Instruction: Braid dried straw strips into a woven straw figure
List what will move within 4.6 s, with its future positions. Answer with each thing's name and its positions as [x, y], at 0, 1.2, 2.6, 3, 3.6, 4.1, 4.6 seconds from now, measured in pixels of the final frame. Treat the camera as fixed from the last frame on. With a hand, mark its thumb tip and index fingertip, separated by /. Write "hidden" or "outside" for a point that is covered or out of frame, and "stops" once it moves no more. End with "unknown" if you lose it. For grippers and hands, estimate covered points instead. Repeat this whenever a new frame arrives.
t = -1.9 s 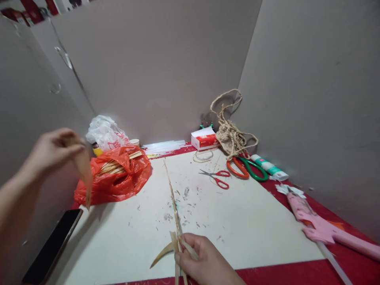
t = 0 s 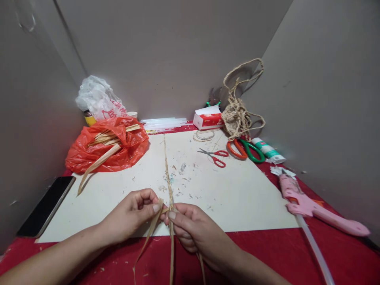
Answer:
left hand: [164, 205]/[162, 212] [163, 217]/[163, 224] [169, 213]/[167, 222] [171, 212]/[168, 222] [172, 211]/[171, 220] [171, 209]/[169, 223] [172, 209]/[170, 220]
right hand: [168, 210]/[168, 221] [172, 211]/[179, 224] [169, 215]/[174, 229] [169, 215]/[174, 230] [169, 218]/[178, 229] [169, 220]/[174, 234] [169, 219]/[173, 233]

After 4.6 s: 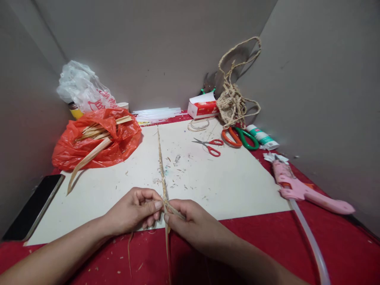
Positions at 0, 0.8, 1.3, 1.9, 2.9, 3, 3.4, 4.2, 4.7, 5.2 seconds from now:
left hand: [164, 204]/[163, 214] [162, 207]/[158, 214] [158, 210]/[156, 214] [165, 210]/[160, 212] [164, 204]/[162, 207] [165, 205]/[162, 208] [162, 204]/[161, 211] [156, 209]/[147, 220] [159, 210]/[153, 221] [161, 204]/[158, 213]
right hand: [162, 214]/[166, 228] [165, 214]/[177, 229] [166, 215]/[171, 228] [165, 217]/[174, 226] [167, 213]/[170, 205] [168, 213]/[169, 211] [169, 211]/[169, 217] [171, 212]/[165, 214] [168, 216]/[167, 222] [175, 224]/[165, 218]

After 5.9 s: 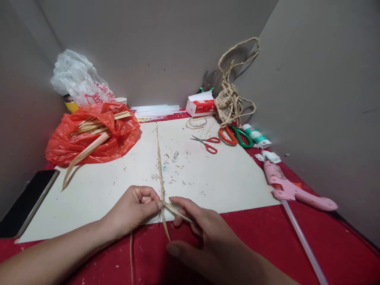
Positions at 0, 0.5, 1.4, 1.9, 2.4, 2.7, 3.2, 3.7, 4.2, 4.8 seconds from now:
braided straw cord: [161, 180] [163, 184] [163, 186] [163, 184] [164, 182] [163, 182] [162, 188] [161, 185] stops
left hand: [165, 203]/[159, 210] [167, 206]/[162, 215] [166, 211]/[163, 214] [163, 207]/[162, 211] [166, 208]/[165, 212] [164, 213]/[166, 222] [170, 238]/[171, 217] [167, 207]/[164, 225] [163, 210]/[155, 223] [169, 211]/[161, 227]
right hand: [173, 240]/[169, 204] [170, 212]/[175, 228] [157, 243]/[159, 252] [161, 206]/[160, 222] [164, 206]/[171, 219] [164, 207]/[165, 219] [160, 212]/[167, 227] [163, 215]/[164, 223] [166, 214]/[171, 228] [166, 222]/[165, 235]

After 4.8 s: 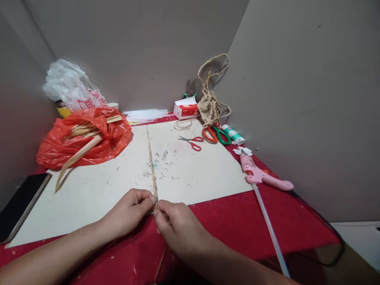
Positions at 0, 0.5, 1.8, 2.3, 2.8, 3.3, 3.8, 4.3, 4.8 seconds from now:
left hand: [159, 200]/[153, 215] [159, 200]/[155, 210] [145, 217]/[149, 210] [158, 210]/[162, 220] [149, 206]/[148, 217] [156, 204]/[149, 215] [158, 200]/[155, 215] [153, 202]/[149, 214] [150, 209]/[148, 220]
right hand: [157, 211]/[157, 223] [163, 207]/[161, 214] [149, 207]/[148, 218] [151, 203]/[160, 216] [151, 207]/[156, 220] [158, 210]/[159, 222] [157, 230]/[154, 220] [159, 211]/[159, 218] [153, 208]/[160, 224]

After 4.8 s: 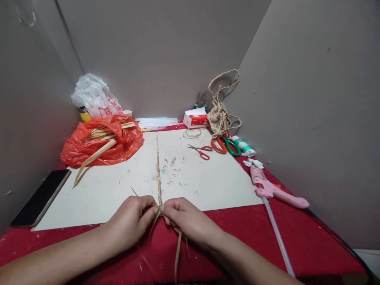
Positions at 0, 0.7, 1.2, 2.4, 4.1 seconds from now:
braided straw cord: [159, 183] [159, 184] [161, 182] [164, 182] [162, 174]
left hand: [160, 209]/[157, 219] [154, 262]/[161, 249] [167, 209]/[167, 221] [169, 210]/[163, 220] unknown
right hand: [162, 209]/[168, 224] [158, 211]/[156, 221] [160, 209]/[162, 224] [166, 221]/[162, 228] [160, 130]/[160, 132]

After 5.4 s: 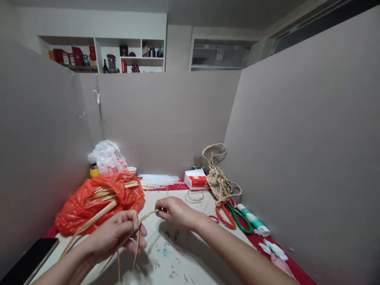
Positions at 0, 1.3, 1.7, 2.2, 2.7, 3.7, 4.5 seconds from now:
braided straw cord: [147, 215] [151, 224] [151, 217] [150, 217] [150, 223] [155, 229] [164, 227]
left hand: [142, 227]/[137, 228] [147, 244]/[141, 247] [153, 227]/[149, 234] [150, 227]/[147, 236] [149, 231]/[149, 241] [153, 246]/[164, 247] [156, 253]/[154, 255]
right hand: [159, 215]/[156, 216] [162, 222]/[161, 225] [159, 215]/[160, 225] [162, 214]/[161, 225] [158, 217]/[163, 229] [155, 228]/[154, 233] [166, 212]/[173, 215]

